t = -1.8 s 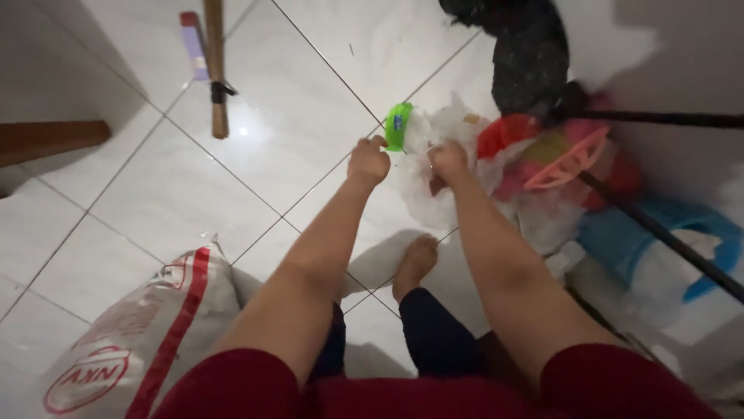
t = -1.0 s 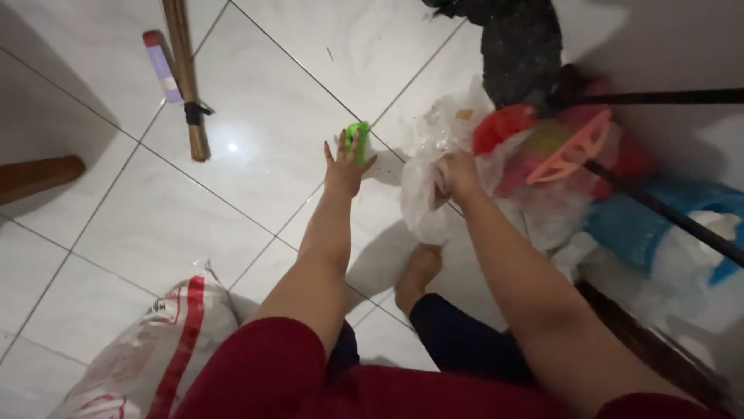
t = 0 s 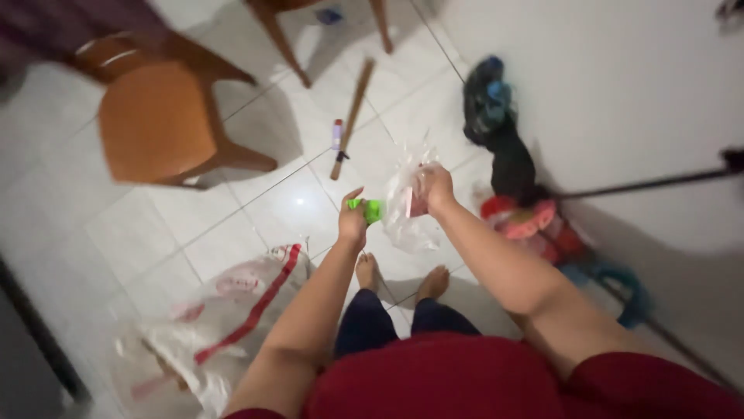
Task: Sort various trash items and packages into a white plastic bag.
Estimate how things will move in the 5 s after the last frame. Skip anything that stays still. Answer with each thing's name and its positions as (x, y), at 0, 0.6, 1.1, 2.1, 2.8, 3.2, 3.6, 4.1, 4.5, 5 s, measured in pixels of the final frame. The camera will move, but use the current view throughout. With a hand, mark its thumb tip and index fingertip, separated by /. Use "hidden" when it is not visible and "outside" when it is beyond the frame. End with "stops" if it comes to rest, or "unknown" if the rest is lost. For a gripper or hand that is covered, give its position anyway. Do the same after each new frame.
green plastic wrapper: (367, 209) outside outside outside outside outside outside outside outside hidden
crumpled clear plastic bag: (406, 198) outside outside outside outside outside outside outside stops
maroon box with white label: (417, 203) (256, 270) (5, 375) outside outside outside outside outside outside outside
white plastic sack with red stripe: (215, 332) (215, 332) (215, 332) (215, 332) outside outside outside outside stops
left hand: (364, 198)/(362, 187) (128, 343)/(154, 309) outside outside outside outside outside outside outside outside
right hand: (420, 165)/(419, 165) (162, 278)/(158, 275) outside outside outside outside outside outside outside outside

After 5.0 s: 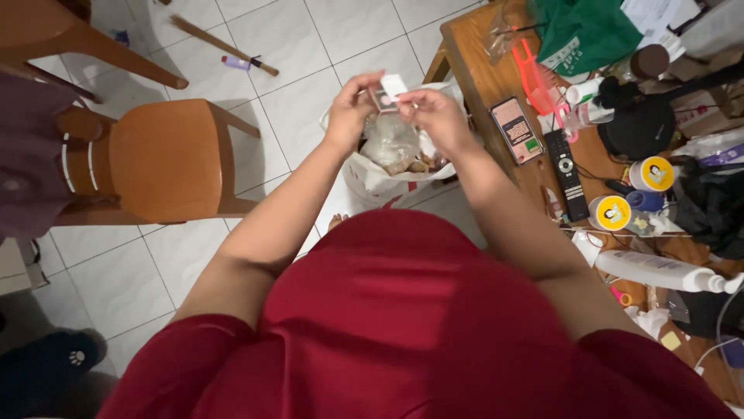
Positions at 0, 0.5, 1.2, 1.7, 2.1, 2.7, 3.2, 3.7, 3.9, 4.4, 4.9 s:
maroon box with white label: (389, 93) (401, 94) (399, 104) (411, 96) (407, 104) (405, 134) (426, 112) (428, 121) (435, 154) (487, 157) (521, 148)
small pink and white lens case: hidden hidden hidden hidden hidden hidden hidden hidden hidden (514, 157) (563, 161)
left hand: (379, 107)/(380, 82) (398, 108)/(396, 56) (403, 87)/(401, 74) (404, 104)/(391, 67) (427, 138)/(408, 54) (384, 116)/(427, 136) (408, 66)/(449, 91) (439, 78)/(459, 126) (462, 128)/(456, 161) (500, 126)/(503, 167) (525, 107)/(556, 127)
right hand: (404, 108)/(400, 97) (412, 120)/(416, 87) (405, 117)/(403, 66) (421, 85)/(426, 58) (430, 94)/(423, 36) (421, 118)/(418, 88) (458, 103)/(461, 96) (457, 125)/(454, 113) (449, 172)/(445, 151) (513, 170)/(508, 159) (578, 173)/(570, 161)

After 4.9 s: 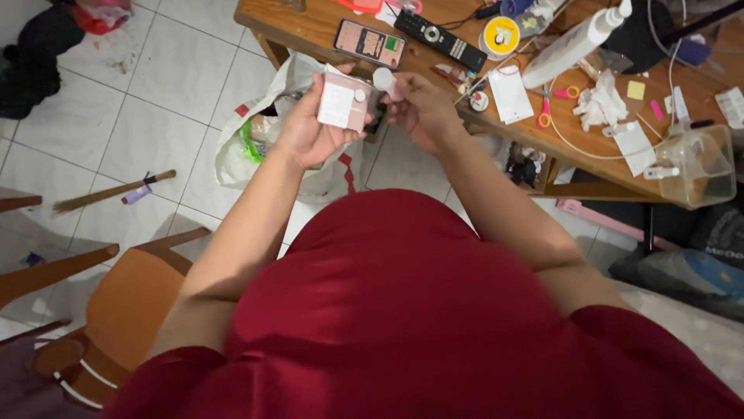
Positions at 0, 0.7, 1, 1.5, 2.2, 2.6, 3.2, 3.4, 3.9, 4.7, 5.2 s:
maroon box with white label: (344, 102) (377, 92) (366, 89) (361, 116) (354, 91) (386, 94) (437, 42) (434, 20) (403, 25) (420, 14) (418, 1)
small pink and white lens case: (387, 83) (419, 49) (386, 43) (347, 67) (360, 80) hidden hidden hidden hidden hidden hidden
green cloth bag: (280, 4) (280, 4) (280, 4) (280, 4) (280, 4) (280, 4) (280, 4) (280, 4) outside outside outside
left hand: (313, 75)/(352, 67) (345, 62)/(372, 64) (355, 93)/(350, 69) (370, 125)/(352, 98) (390, 127)/(337, 59) (385, 92)/(380, 80) (437, 33)/(438, 30) (435, 15)/(436, 12) (401, 19)/(401, 16) (420, 9)/(421, 6) outside
right hand: (403, 82)/(392, 78) (429, 54)/(419, 55) (404, 48)/(393, 49) (358, 48)/(346, 40) (367, 82)/(360, 66) (395, 101)/(392, 80) outside outside outside outside outside

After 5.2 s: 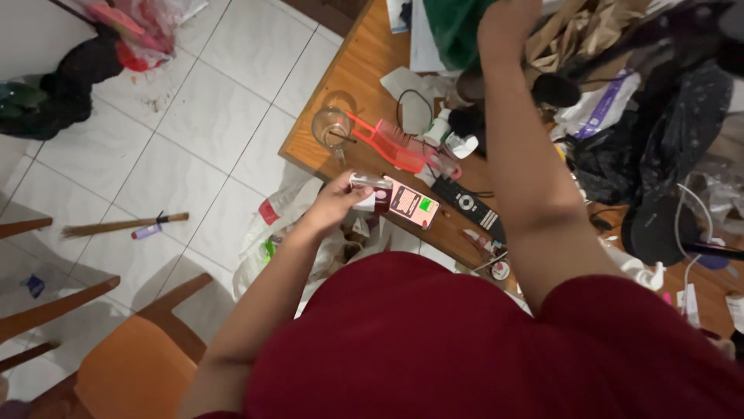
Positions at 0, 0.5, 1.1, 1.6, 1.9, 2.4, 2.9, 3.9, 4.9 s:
maroon box with white label: (370, 193) (379, 194) (445, 339) outside outside outside outside (424, 281) (469, 168)
green cloth bag: (459, 29) (455, 153) (466, 380) outside outside outside outside hidden hidden
black plastic bag: (639, 145) (639, 145) hidden hidden hidden hidden hidden hidden (627, 72)
left hand: (371, 189)/(375, 183) (376, 195)/(388, 180) (442, 341)/(457, 338) outside outside outside outside (421, 270)/(427, 256) (462, 156)/(462, 148)
right hand: outside (532, 136)/(532, 133) (503, 384)/(503, 378) outside outside outside outside (436, 275)/(432, 265) (605, 116)/(628, 57)

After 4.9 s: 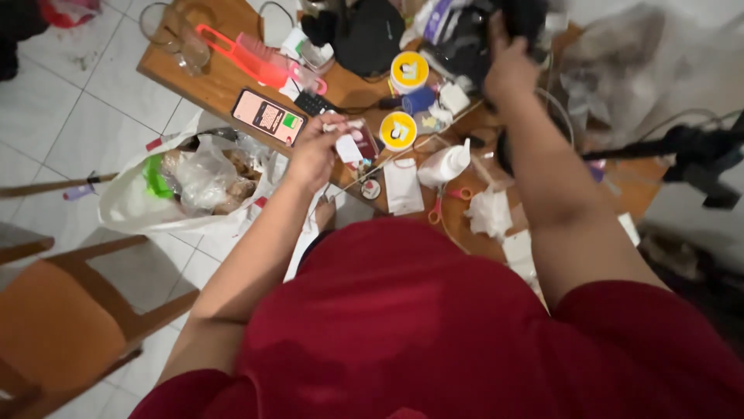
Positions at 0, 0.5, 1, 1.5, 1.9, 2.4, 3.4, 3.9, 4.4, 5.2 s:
maroon box with white label: (353, 142) (404, 107) (380, 124) (396, 120) (328, 114) (280, 108) hidden hidden hidden (267, 57)
black plastic bag: (506, 29) (629, 53) (526, 133) stops
white and purple soft pack: (436, 21) (436, 21) outside outside (371, 106) (327, 112) (317, 58) (313, 48) (310, 46) (324, 43)
small white bottle with green label: hidden hidden hidden hidden (327, 59) (327, 59) (273, 42) (258, 29) (260, 37) (262, 42)
left hand: (343, 130)/(343, 122) (397, 83)/(400, 80) (370, 97)/(376, 95) (400, 78)/(404, 84) (336, 87)/(335, 101) (276, 78)/(277, 82) (287, 68)/(278, 40) (266, 54)/(260, 27) (265, 69)/(254, 30) (271, 44)/(273, 40)
right hand: (492, 78)/(502, 12) (576, 88)/(597, 78) (483, 4)/(495, 11) (583, 5)/outside (374, 86)/(369, 81) (304, 89)/(318, 38) (313, 27)/outside (308, 4)/outside (311, 26)/(306, 2) (332, 6)/outside

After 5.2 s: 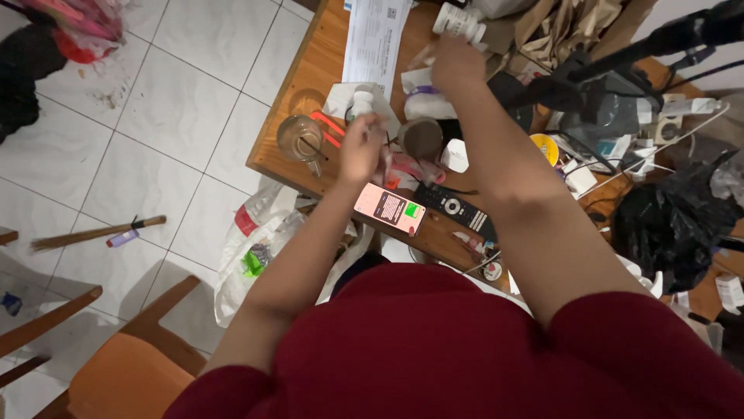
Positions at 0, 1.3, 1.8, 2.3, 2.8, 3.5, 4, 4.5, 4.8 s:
maroon box with white label: (378, 137) (365, 74) (358, 51) (349, 47) (376, 75) (366, 53) (333, 147) (201, 374) outside
white and purple soft pack: (428, 102) (414, 91) (427, 113) (421, 85) (437, 85) (428, 80) hidden hidden hidden
pale pink flat box: hidden (405, 30) (423, 45) (359, 80) (379, 105) (373, 81) (306, 156) hidden hidden
pink printed box: hidden hidden hidden hidden hidden (449, 22) (376, 105) (215, 318) outside
left hand: (385, 124)/(385, 117) (362, 72)/(347, 65) (350, 51)/(346, 39) (365, 78)/(344, 56) (379, 95)/(358, 70) (372, 76)/(348, 54) (302, 156)/(272, 131) (186, 384)/(156, 374) outside
right hand: (443, 61)/(448, 35) (404, 49)/(418, 27) (432, 57)/(436, 33) (415, 45)/(422, 45) (417, 36)/(430, 31) (437, 45)/outside (379, 98)/(376, 69) (184, 307)/(179, 302) outside

